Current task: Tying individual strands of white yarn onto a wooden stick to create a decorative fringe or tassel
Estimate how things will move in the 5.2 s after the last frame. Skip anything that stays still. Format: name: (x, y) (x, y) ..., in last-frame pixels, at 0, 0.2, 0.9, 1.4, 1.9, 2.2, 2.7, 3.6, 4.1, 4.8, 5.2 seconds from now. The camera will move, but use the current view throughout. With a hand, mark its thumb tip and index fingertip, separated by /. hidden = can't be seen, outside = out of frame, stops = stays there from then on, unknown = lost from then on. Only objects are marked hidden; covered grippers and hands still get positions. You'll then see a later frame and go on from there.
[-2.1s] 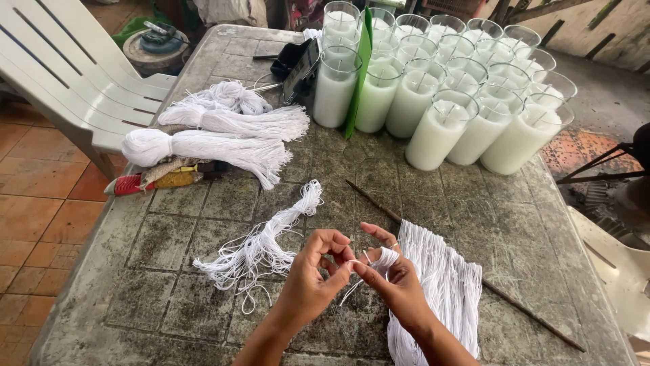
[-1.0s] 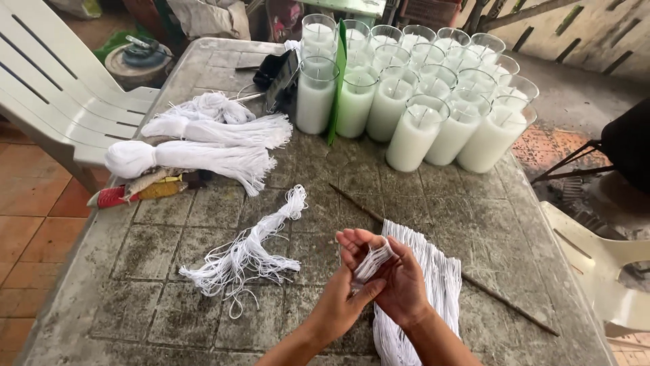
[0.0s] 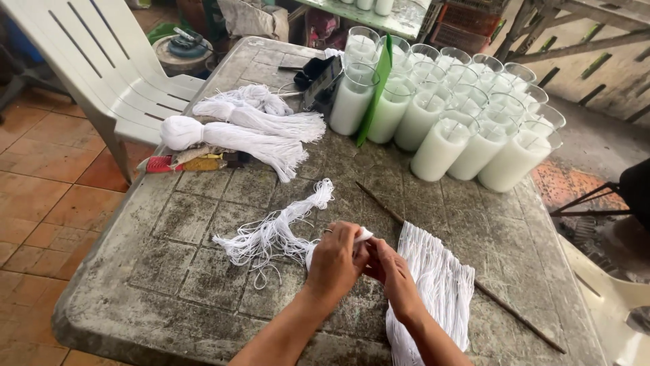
wooden stick with white yarn fringe: (437, 264) (437, 264) (421, 257) (422, 259) (424, 255) (424, 253) (422, 247) (416, 255) (420, 252) (510, 279) (575, 346)
small bunch of looped white yarn: (360, 236) (345, 233) (320, 236) (322, 234) (329, 229) (337, 221) (371, 238) (337, 239) (362, 233) (404, 267) hidden
left hand: (364, 243)/(356, 235) (346, 234)/(344, 228) (309, 207)/(306, 203) (304, 209)/(309, 203) (327, 213)/(327, 211) (337, 222)/(336, 213) (368, 242)/(370, 236) (302, 199)/(310, 196) (354, 225)/(354, 221) (388, 291)/(393, 288) (455, 333)/(453, 308)
right hand: (378, 246)/(357, 238) (381, 239)/(379, 231) (386, 244)/(389, 231) (390, 243)/(392, 231) (389, 242)/(391, 232) (389, 237)/(392, 229) (393, 237)/(397, 227) (389, 242)/(390, 234) (386, 244)/(385, 235) (420, 243)/(416, 226) (417, 265)/(414, 238)

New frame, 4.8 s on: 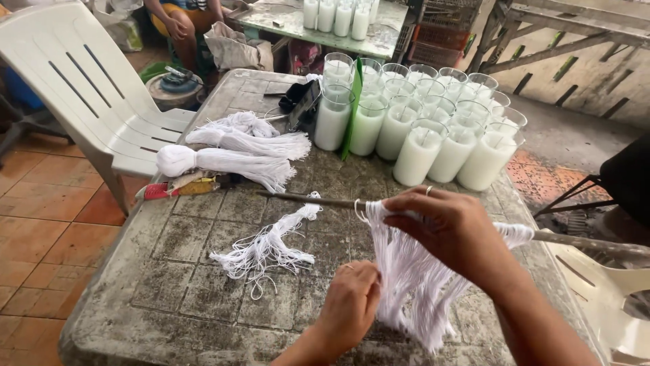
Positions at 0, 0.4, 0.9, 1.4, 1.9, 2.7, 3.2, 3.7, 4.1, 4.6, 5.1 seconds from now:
wooden stick with white yarn fringe: (437, 229) (453, 249) (400, 251) (406, 254) (391, 226) stops
loose tangled bundle of white yarn: (268, 240) (268, 240) (268, 240) (268, 238) (305, 241) (299, 246) (314, 237) (304, 240) (288, 234) stops
single strand of white yarn: hidden hidden hidden hidden hidden hidden (356, 238) (355, 250) (357, 263) (351, 225) (356, 233)
left hand: (372, 278)/(375, 274) (422, 297)/(423, 281) outside (290, 223)/(283, 214) (317, 227)/(325, 238) (315, 232)/(317, 243) (322, 227)/(323, 237) (306, 220)/(306, 226) (347, 229)/(368, 224) (345, 223)/(354, 238) (348, 233)/(350, 247)
right hand: (387, 224)/(381, 210) (379, 236)/(374, 215) (376, 225)/(373, 220) (361, 245)/(353, 241) (369, 222)/(354, 219) (401, 246)/(401, 244) (357, 244)/(357, 239) (489, 297)/(484, 301) (370, 241)/(368, 246) (386, 214)/(383, 217) (408, 205)/(404, 200)

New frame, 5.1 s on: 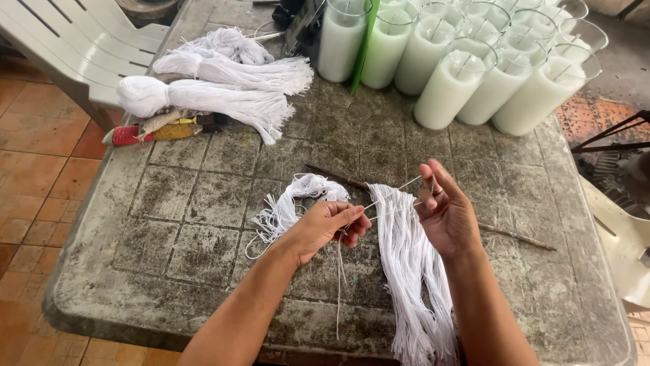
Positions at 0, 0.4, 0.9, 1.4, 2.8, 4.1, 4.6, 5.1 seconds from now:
single strand of white yarn: (372, 206) (372, 211) (366, 226) (366, 228) (361, 236) (376, 192) (332, 241) (342, 189)
left hand: (362, 209)/(364, 226) (361, 217)/(363, 230) (348, 233)/(344, 247) (339, 240)/(338, 253) (341, 243)/(334, 243) (313, 200)/(328, 218) (330, 204)/(327, 204) (335, 211)/(351, 210)
right hand: (441, 172)/(436, 164) (448, 179)/(451, 156) (469, 177)/(469, 159) (472, 174)/(470, 159) (366, 240)/(359, 219) (456, 169)/(455, 165) (344, 239)/(343, 215) (343, 179)/(343, 173)

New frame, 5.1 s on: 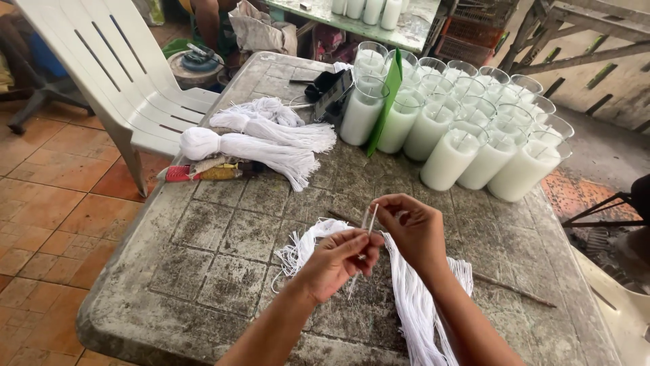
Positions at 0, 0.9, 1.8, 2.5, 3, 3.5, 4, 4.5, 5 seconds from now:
single strand of white yarn: (371, 222) (370, 248) (383, 252) (389, 254) (376, 249) (383, 257) (391, 248) stops
left hand: (365, 239)/(377, 240) (381, 243)/(379, 245) (384, 244)/(379, 245) (386, 253)/(384, 254) (364, 236)/(358, 227) (380, 257)/(380, 246) (384, 255)/(378, 252) stops
right hand: (372, 214)/(372, 209) (388, 250)/(389, 248) (389, 254)/(385, 253) (396, 247)/(395, 262) (389, 251)/(386, 266) (386, 254)/(370, 259) (396, 246)/(377, 236) (384, 254)/(374, 246) (382, 253)/(380, 255)

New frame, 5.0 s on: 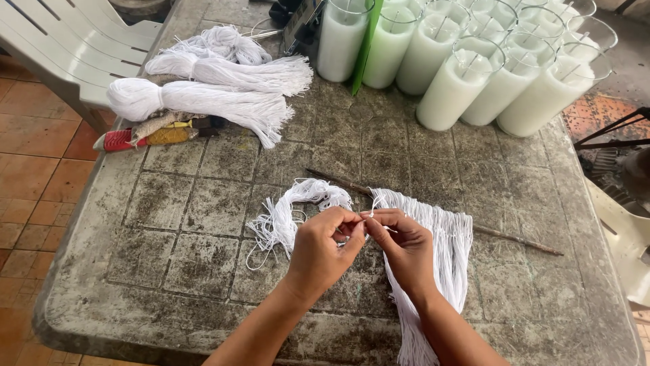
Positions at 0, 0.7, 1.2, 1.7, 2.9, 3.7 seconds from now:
loose tangled bundle of white yarn: (286, 207) (286, 207) (286, 207) (286, 207) (286, 207) (308, 214)
single strand of white yarn: (371, 215) (364, 214) (362, 216) (358, 218) (379, 198) (386, 226)
left hand: (363, 225)/(361, 225) (360, 222)/(357, 220) (356, 219)/(354, 221) (344, 214)/(345, 216) (328, 200)/(333, 191) (350, 215)/(349, 202)
right hand: (366, 221)/(365, 221) (367, 221)/(365, 225) (366, 222)/(364, 226) (359, 228)/(360, 230) (442, 200)/(447, 213) (385, 204)/(385, 210)

